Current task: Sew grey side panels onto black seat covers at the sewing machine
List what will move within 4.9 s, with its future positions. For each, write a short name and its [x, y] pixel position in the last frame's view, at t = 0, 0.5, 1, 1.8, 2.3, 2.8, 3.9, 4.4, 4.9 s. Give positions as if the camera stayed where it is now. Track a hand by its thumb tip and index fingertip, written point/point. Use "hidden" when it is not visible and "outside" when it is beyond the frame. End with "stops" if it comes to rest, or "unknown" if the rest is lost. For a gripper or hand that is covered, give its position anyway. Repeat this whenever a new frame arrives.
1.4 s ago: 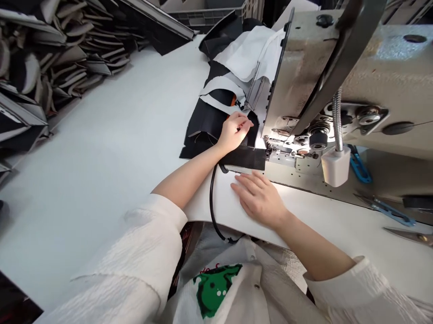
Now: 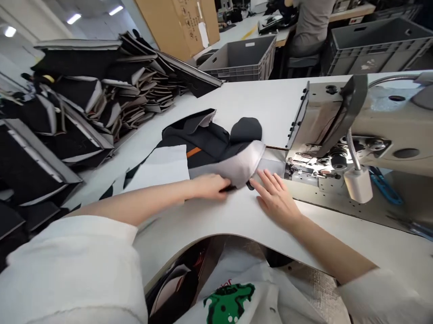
black and grey seat cover: [196, 160] [206, 177] [210, 181] [230, 174] [240, 176] [222, 190] [222, 190] [222, 190] [226, 182]
white striped fabric tape: hidden hidden hidden hidden hidden outside outside [318, 271] [316, 238]
left hand: [224, 195]/[223, 192] [274, 172]/[280, 166] [280, 170]/[284, 165] [282, 167]/[284, 161] [287, 166]/[292, 161] [354, 276]/[355, 264] [298, 224]/[292, 225] [287, 191]/[286, 194] [282, 215]/[302, 200]
right hand: [261, 195]/[250, 182] [277, 198]/[267, 187] [287, 200]/[277, 189] unknown

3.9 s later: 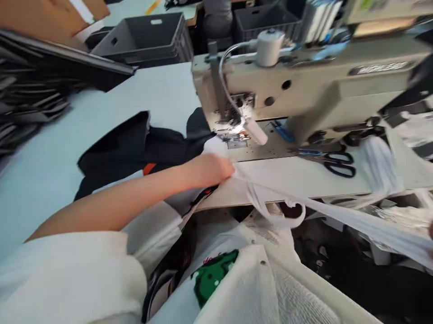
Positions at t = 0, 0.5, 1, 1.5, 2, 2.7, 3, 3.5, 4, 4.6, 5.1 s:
black and grey seat cover: [149, 176] [149, 176] [151, 169] [151, 165] [150, 167] [144, 170] [145, 168] [149, 168] [155, 176] [154, 173] [155, 163]
white striped fabric tape: [298, 200] [255, 207] [248, 186] [236, 183] [235, 186] [234, 185] [235, 184] [236, 181] [239, 183] stops
left hand: [228, 180]/[226, 183] [222, 161]/[224, 163] [222, 181]/[232, 163] [218, 170]/[220, 153] [223, 170]/[223, 154] [224, 171]/[223, 155] [224, 169]/[222, 155] [220, 177]/[221, 162] [208, 185]/[222, 165] [219, 175]/[223, 158] [216, 161]/[226, 157]

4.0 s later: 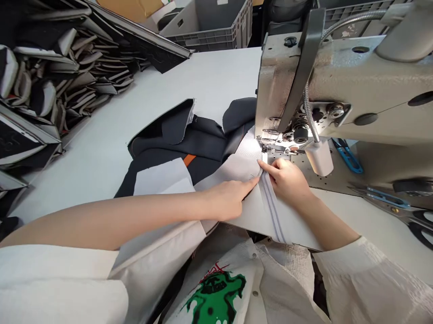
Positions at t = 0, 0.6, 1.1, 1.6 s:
black and grey seat cover: [186, 176] [185, 173] [189, 161] [191, 161]
left hand: [236, 198]/[258, 178] [252, 191]/[259, 169] [252, 173]/[264, 170] [257, 165]/[260, 161]
right hand: [270, 173]/[258, 163] [268, 172]/[261, 163] [271, 166]/[267, 159] [269, 167]/[265, 159]

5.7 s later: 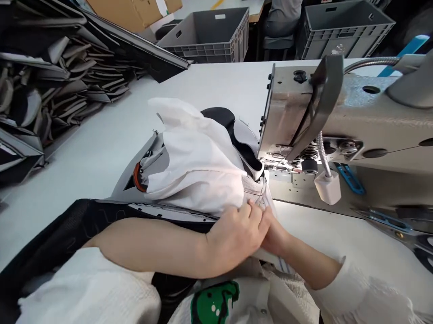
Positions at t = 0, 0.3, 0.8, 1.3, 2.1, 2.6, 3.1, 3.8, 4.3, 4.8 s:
black and grey seat cover: [183, 184] [180, 192] [179, 198] [184, 197] [191, 192] [194, 190] [194, 193] [189, 209] [196, 194] [200, 192]
white striped fabric tape: [272, 207] [284, 247] [280, 233] [280, 231] [277, 228] [281, 230] [278, 231] [279, 228] [280, 230] [276, 228]
left hand: [259, 221]/[272, 203] [240, 207]/[257, 191] [248, 218]/[261, 188] [247, 215]/[263, 184] [254, 198]/[264, 183] [259, 197]/[261, 184] [258, 198]/[264, 185] [250, 201]/[244, 186] [260, 196]/[265, 182] [262, 186]/[260, 190]
right hand: [251, 201]/[242, 214] [265, 204]/[260, 200] [276, 195]/[268, 179] [270, 185]/[260, 175] [271, 182]/[266, 174] [276, 185]/[273, 178] [269, 184]/[265, 178] [273, 203]/[272, 206] [280, 192]/[274, 188] [269, 183]/[263, 176]

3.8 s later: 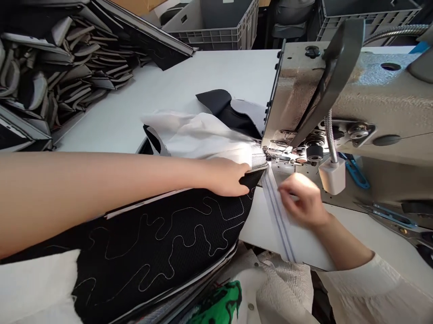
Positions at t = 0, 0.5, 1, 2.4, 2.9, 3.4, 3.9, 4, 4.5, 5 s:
black and grey seat cover: [189, 193] [197, 180] [201, 179] [201, 190] [208, 179] [212, 180] [209, 189] [206, 190] [213, 184] [212, 182]
white striped fabric tape: [278, 216] [279, 220] [276, 217] [277, 218] [277, 218] [280, 220] [282, 221] [278, 219] [277, 232] [281, 226]
left hand: [250, 188]/[245, 175] [261, 185]/[267, 173] [264, 176]/[261, 180] [254, 188]/[261, 185] [264, 193]/[273, 172] [267, 189]/[274, 178] [262, 181]/[265, 174] [262, 181]/[265, 173] [261, 182]/[265, 175] [256, 177]/[261, 177]
right hand: [274, 192]/[272, 195] [282, 183]/[276, 178] [270, 173]/[265, 166] [277, 172]/[271, 171] [271, 177]/[267, 164] [276, 174]/[268, 166] [276, 175]/[272, 174] [273, 177]/[268, 178] [273, 175]/[274, 177] [270, 173]/[266, 172]

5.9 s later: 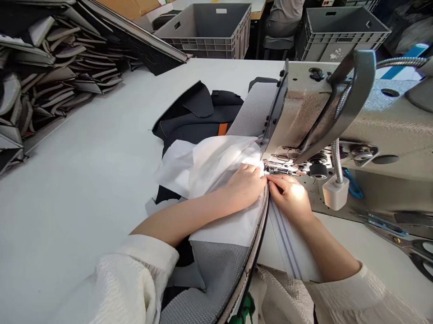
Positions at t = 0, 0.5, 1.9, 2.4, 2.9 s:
black and grey seat cover: [213, 180] [211, 174] [175, 207] [176, 205] [173, 207]
white striped fabric tape: [286, 238] [286, 239] [273, 244] [258, 242] [240, 236]
black-handled scissors: [407, 246] [407, 246] [407, 246] [338, 252] [260, 186]
left hand: [258, 183]/[260, 182] [261, 181]/[261, 178] [231, 212]/[236, 195] [235, 171]/[239, 172] [233, 174]/[235, 176]
right hand: [272, 183]/[265, 179] [274, 182]/[268, 176] [334, 238]/[314, 223] [344, 266]/[336, 237] [255, 196]/[251, 190]

